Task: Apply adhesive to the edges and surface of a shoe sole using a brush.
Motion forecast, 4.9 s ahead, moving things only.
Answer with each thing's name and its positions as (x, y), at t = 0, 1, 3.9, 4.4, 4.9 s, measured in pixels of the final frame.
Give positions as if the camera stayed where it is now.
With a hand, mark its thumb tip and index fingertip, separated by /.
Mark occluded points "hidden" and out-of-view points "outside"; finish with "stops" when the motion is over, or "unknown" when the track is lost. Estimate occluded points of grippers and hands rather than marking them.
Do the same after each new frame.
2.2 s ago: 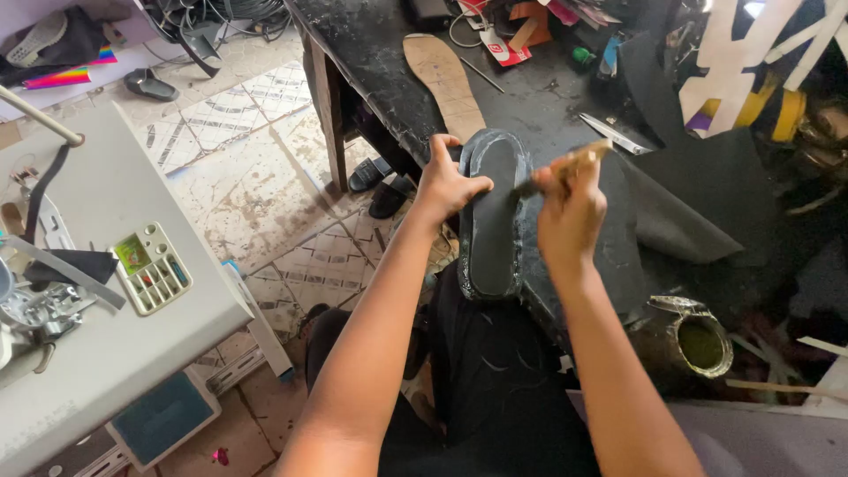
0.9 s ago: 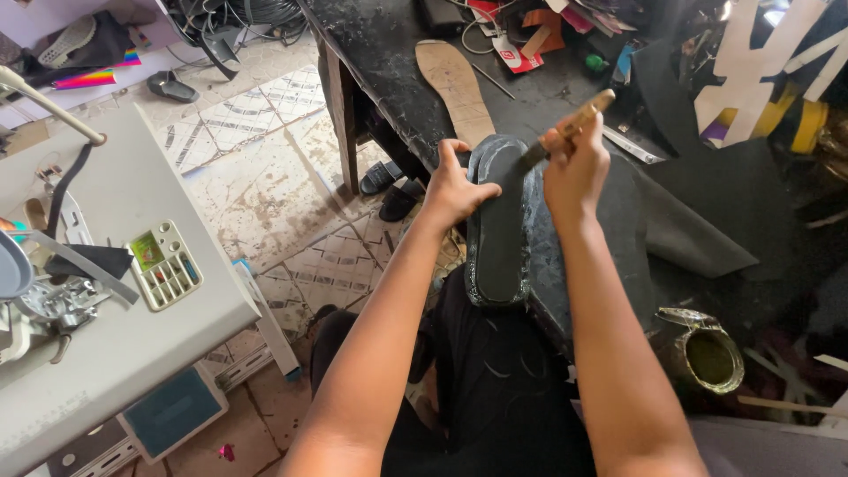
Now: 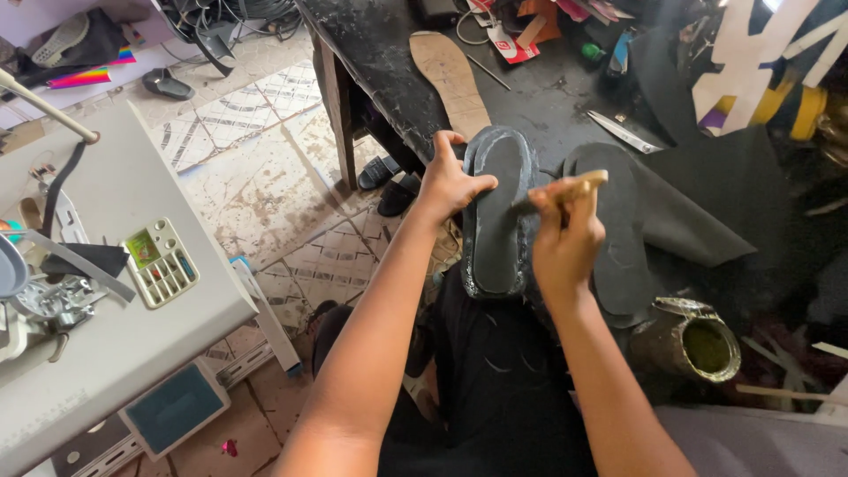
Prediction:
black layered shoe sole: (498, 215) (496, 210) (443, 182) (444, 173) (432, 174)
wooden-handled glue brush: (562, 192) (546, 238) hidden outside outside
left hand: (493, 182)/(455, 137) (494, 177)/(456, 134) (389, 204)/(381, 202) (411, 207)/(376, 202) (373, 187)/(348, 186)
right hand: (541, 189)/(554, 189) (534, 237)/(540, 240) unknown

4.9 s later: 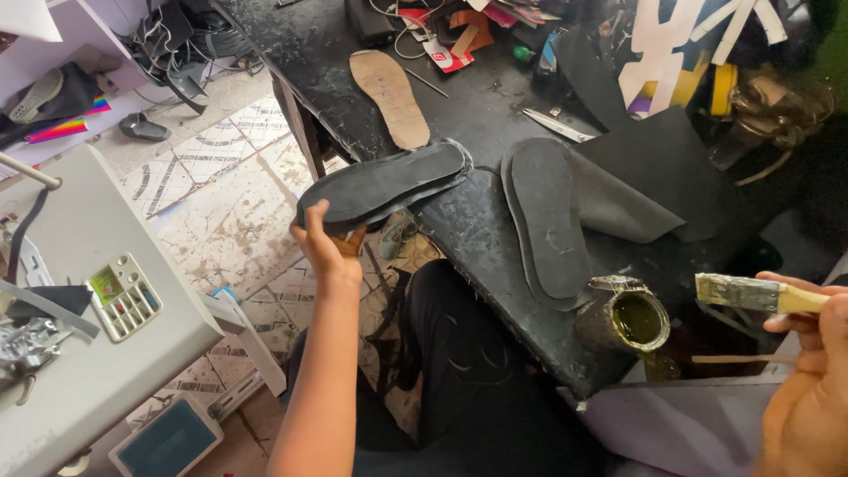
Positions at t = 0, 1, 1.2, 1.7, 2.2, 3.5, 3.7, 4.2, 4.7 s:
black layered shoe sole: (382, 187) (415, 198) (410, 198) (401, 205) (400, 206) (402, 208) (397, 209) (400, 215) (397, 217)
wooden-handled glue brush: (784, 297) (817, 302) (753, 287) (663, 295) (671, 289) hidden hidden (515, 91) (454, 104)
left hand: (325, 204)/(307, 206) (367, 229)/(352, 216) (364, 232)/(344, 213) (353, 239)/(338, 223) (352, 242)/(335, 222) (354, 243)/(338, 225) (358, 241)/(337, 226) (361, 244)/(352, 233) (362, 244)/(352, 240)
right hand: (832, 320)/(792, 319) (823, 296)/(832, 294) (726, 285)/(731, 276) (637, 298)/(654, 297) (644, 296)/(661, 285) outside outside (508, 71)/(525, 73) (446, 104)/(463, 90)

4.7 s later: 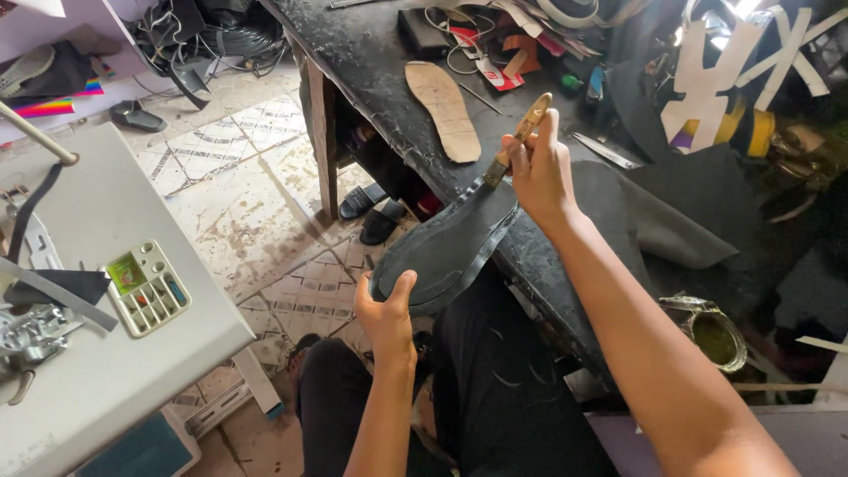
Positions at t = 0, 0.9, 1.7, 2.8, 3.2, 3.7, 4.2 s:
wooden-handled glue brush: (518, 139) (527, 135) (522, 143) (572, 175) (566, 133) (556, 181) (546, 181)
right hand: (510, 137)/(530, 126) (504, 143)/(525, 136) (501, 153)/(522, 143) (543, 170)/(565, 167) (537, 134)/(560, 126) (525, 181)/(547, 177) (520, 182)/(540, 177)

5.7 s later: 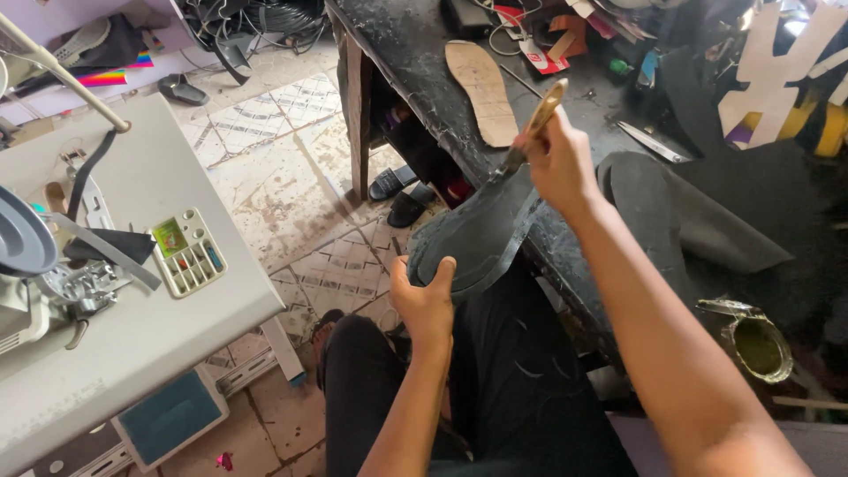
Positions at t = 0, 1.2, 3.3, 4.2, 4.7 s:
black layered shoe sole: (474, 235) (480, 226) (521, 244) (530, 232) (525, 232)
wooden-handled glue brush: (530, 130) (575, 124) outside (825, 346) outside
left hand: (448, 258)/(428, 258) (448, 258)/(427, 261) (499, 284)/(475, 270) (506, 270)/(488, 262) (505, 269)/(488, 262)
right hand: (526, 137)/(532, 127) (554, 129)/(570, 124) outside (792, 352)/(814, 347) (847, 341)/outside

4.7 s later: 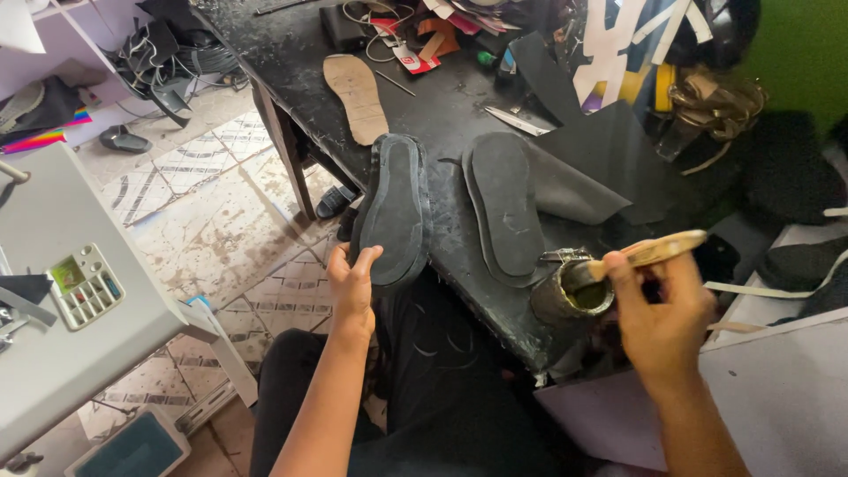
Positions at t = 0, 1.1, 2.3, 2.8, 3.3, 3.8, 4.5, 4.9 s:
wooden-handled glue brush: (633, 257) hidden (440, 169) (442, 126) (438, 161) (431, 186) (422, 227) (427, 234)
right hand: (614, 256)/(628, 252) (824, 152)/(801, 142) (426, 176)/(441, 159) (433, 133)/(444, 119) (422, 166)/(438, 151) (415, 193)/(427, 182) (408, 234)/(417, 225) (411, 237)/(420, 232)

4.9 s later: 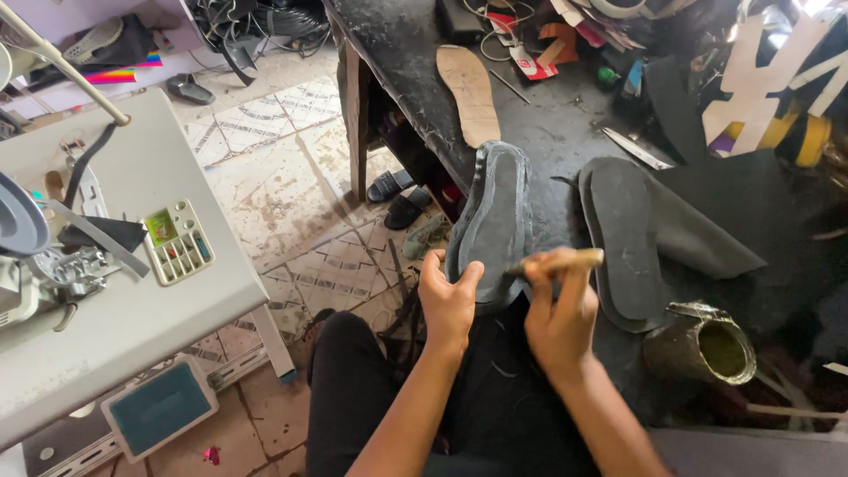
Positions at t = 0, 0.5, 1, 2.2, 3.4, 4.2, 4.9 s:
black layered shoe sole: (492, 227) (492, 223) (486, 224) (464, 224) (473, 267) (500, 280) (512, 297)
wooden-handled glue brush: (555, 264) (539, 290) (570, 280) outside outside outside (672, 251)
left hand: (478, 262)/(460, 259) (481, 264)/(461, 261) (487, 263)/(465, 260) (497, 275)/(478, 243) (498, 282)/(477, 259) (518, 290)/(501, 263) (530, 316)/(516, 281)
right hand: (535, 263)/(548, 260) (523, 285)/(535, 284) (543, 280)/(556, 281) outside outside outside (634, 281)/(629, 263)

